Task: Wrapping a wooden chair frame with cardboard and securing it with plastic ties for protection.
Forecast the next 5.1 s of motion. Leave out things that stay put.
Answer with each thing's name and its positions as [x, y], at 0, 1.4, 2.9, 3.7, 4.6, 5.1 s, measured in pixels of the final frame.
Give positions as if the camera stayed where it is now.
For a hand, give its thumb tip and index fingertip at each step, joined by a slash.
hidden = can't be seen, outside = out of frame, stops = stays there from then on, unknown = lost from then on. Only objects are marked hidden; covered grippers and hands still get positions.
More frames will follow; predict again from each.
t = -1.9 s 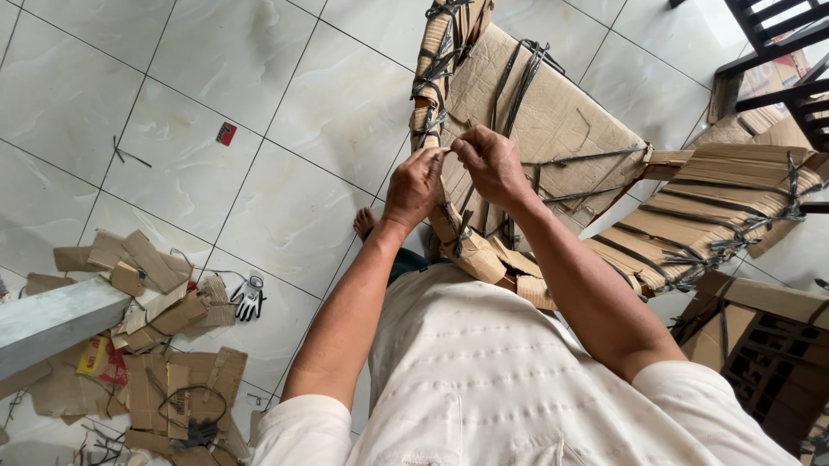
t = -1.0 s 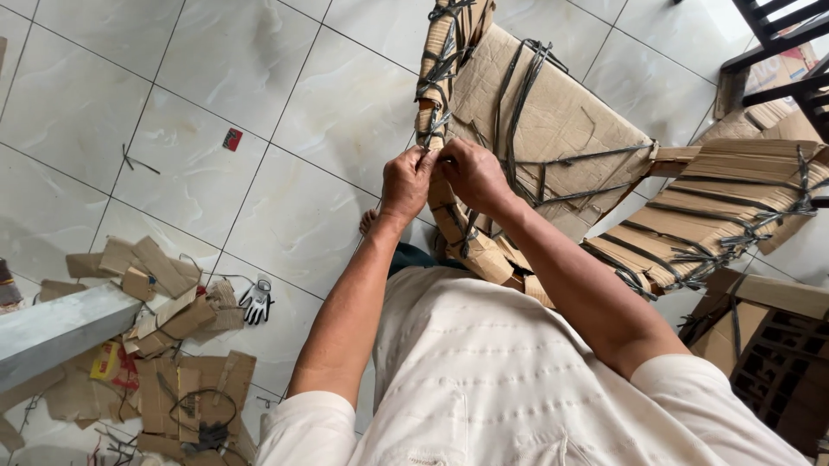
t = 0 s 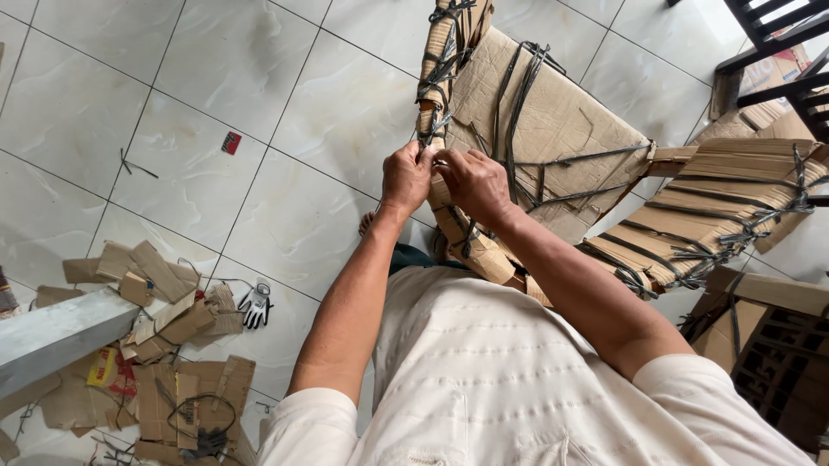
left hand: [431, 145]/[428, 162] [429, 173]/[428, 178] [446, 165]/[446, 164] [439, 152]/[439, 154] [437, 154]/[435, 151] [433, 156]/[423, 143]
right hand: [438, 168]/[438, 159] [440, 163]/[440, 164] [450, 157]/[453, 159] [445, 157]/[443, 159] [449, 150]/[443, 131] [445, 158]/[444, 160]

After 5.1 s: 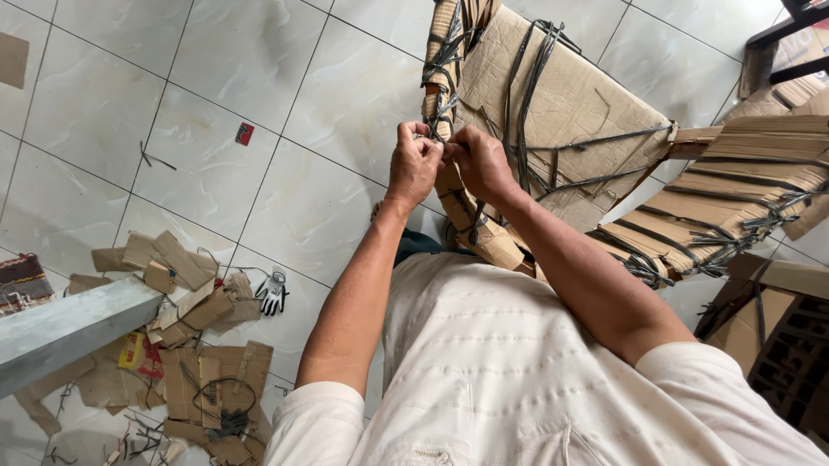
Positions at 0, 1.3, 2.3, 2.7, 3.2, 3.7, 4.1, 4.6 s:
black plastic tie: hidden hidden hidden hidden [501, 121] [511, 113] [540, 140] [583, 185]
left hand: [439, 144]/[428, 131] [435, 153]/[436, 152] [429, 168]/[428, 164] [479, 159]/[478, 145] [473, 150]/[468, 156] [477, 146]/[469, 151] [509, 137]/[485, 149] [552, 212]/[559, 210]
right hand: [450, 145]/[450, 147] [447, 146]/[447, 149] [464, 149]/[467, 154] [502, 205]/[503, 215] [496, 189]/[494, 188] [507, 158]/[501, 151] [534, 186]/[513, 171] [619, 146]/[592, 129]

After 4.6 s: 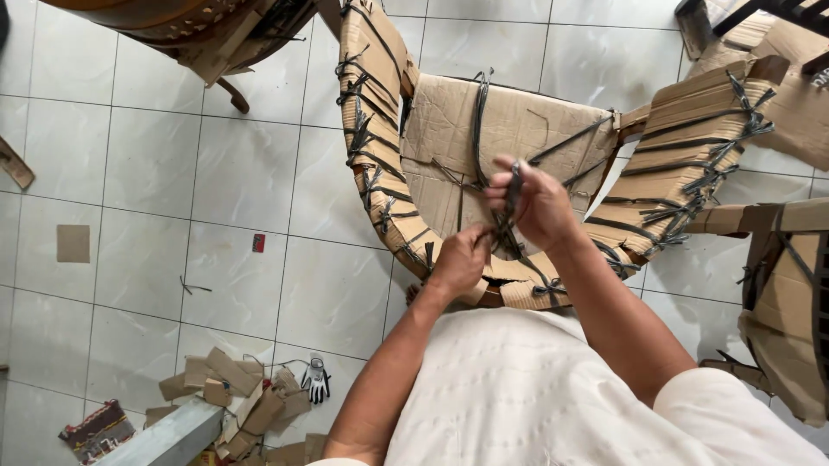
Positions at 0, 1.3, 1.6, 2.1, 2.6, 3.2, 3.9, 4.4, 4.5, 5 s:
black plastic tie: [510, 207] [449, 248] [450, 259] [465, 207] [447, 247] [454, 258] [439, 231] [438, 230] [439, 232] [421, 219]
left hand: [494, 239]/[502, 235] [427, 249]/[428, 248] [423, 268]/[425, 283] [387, 327]/[394, 337] [421, 371]/[431, 376] [489, 272]/[473, 259] [362, 281]/[373, 278] [372, 264]/[388, 269] [386, 255]/[402, 258] [422, 226]/[433, 230]
right hand: [523, 166]/[499, 158] [469, 243]/[467, 245] [473, 245]/[472, 247] [493, 209]/[493, 208] [472, 223]/[479, 227] [444, 255]/[454, 258] [483, 219]/[491, 227] [486, 204]/[491, 212] [474, 209]/[477, 208] [437, 258]/[443, 264]

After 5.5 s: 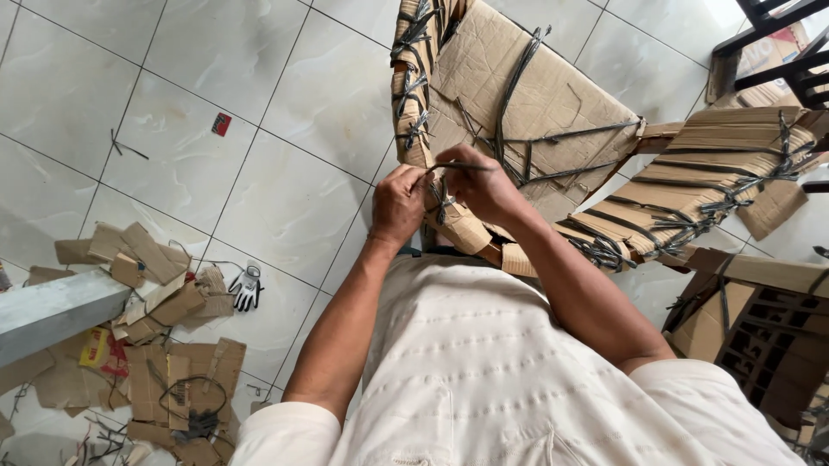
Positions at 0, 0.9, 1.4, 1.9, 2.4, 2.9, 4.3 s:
black plastic tie: [447, 166] [447, 167] [439, 166] [421, 171] [422, 175] [428, 176] [449, 176]
left hand: [430, 172]/[432, 180] [447, 168]/[447, 181] [428, 156]/[427, 180] [416, 154]/[425, 175] [403, 164]/[404, 154] [423, 191]/[419, 196] [441, 175]/[444, 176]
right hand: [450, 176]/[439, 167] [454, 154]/[449, 138] [447, 176]/[440, 158] [427, 180]/[430, 175] [436, 182]/[437, 180] [438, 177]/[440, 175] [467, 177]/[470, 173]

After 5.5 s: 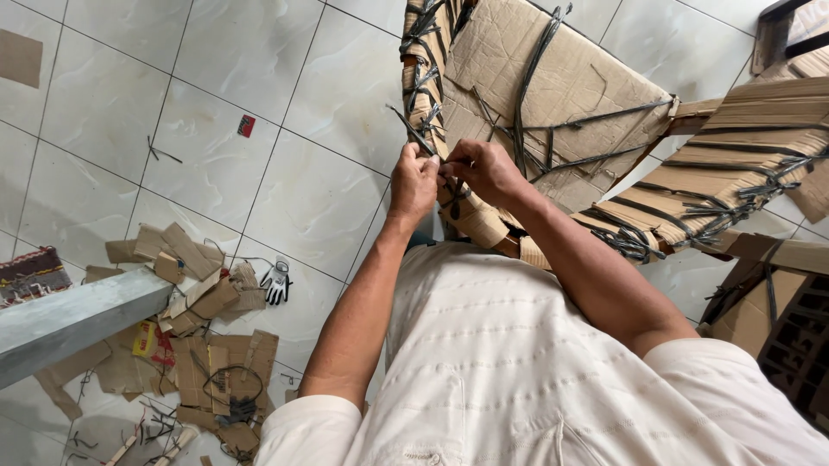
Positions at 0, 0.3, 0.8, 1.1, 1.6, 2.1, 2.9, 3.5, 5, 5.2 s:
black plastic tie: [430, 151] [432, 153] [429, 155] [442, 165] stops
left hand: [432, 156]/[426, 150] [442, 178]/[425, 141] [439, 176]/[432, 156] [436, 176]/[440, 161] [447, 176]/[439, 173] [430, 190]/[428, 191] [381, 310]/[381, 324] [369, 323]/[364, 333] [467, 208]/[427, 205] [470, 204]/[431, 204]
right hand: [445, 170]/[448, 164] [444, 167]/[447, 159] [444, 176]/[447, 171] [452, 171]/[452, 174] [450, 167]/[454, 174] [448, 164]/[453, 167] [500, 284]/[497, 290] [533, 313]/[531, 326] [558, 141]/[551, 142] [513, 145]/[508, 143]

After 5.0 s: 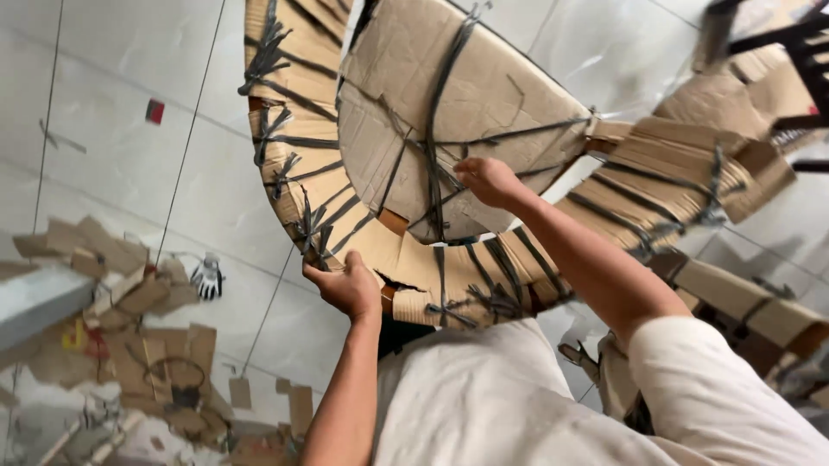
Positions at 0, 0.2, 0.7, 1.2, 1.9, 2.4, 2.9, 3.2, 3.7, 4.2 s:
black plastic tie: hidden [448, 74] [433, 75] [366, 287] [405, 301] [402, 358] [451, 346] [483, 321] [490, 247] [444, 220]
left hand: [350, 256]/[307, 252] [353, 253]/[310, 253] [350, 250]/[314, 250] [332, 295]/[310, 280] [259, 289]/[285, 291] [362, 345]/[379, 308] [427, 348]/[432, 354] [454, 347]/[460, 357] [450, 344]/[471, 361] [419, 329]/[430, 325]
right hand: [458, 175]/[454, 172] [427, 162]/[424, 157] [412, 161]/[404, 146] [416, 326]/[373, 314] [576, 313]/[554, 286] [413, 358]/[422, 299] [474, 334]/[470, 333] [512, 304]/[508, 305] [528, 218]/[519, 218] [455, 205]/[459, 203]

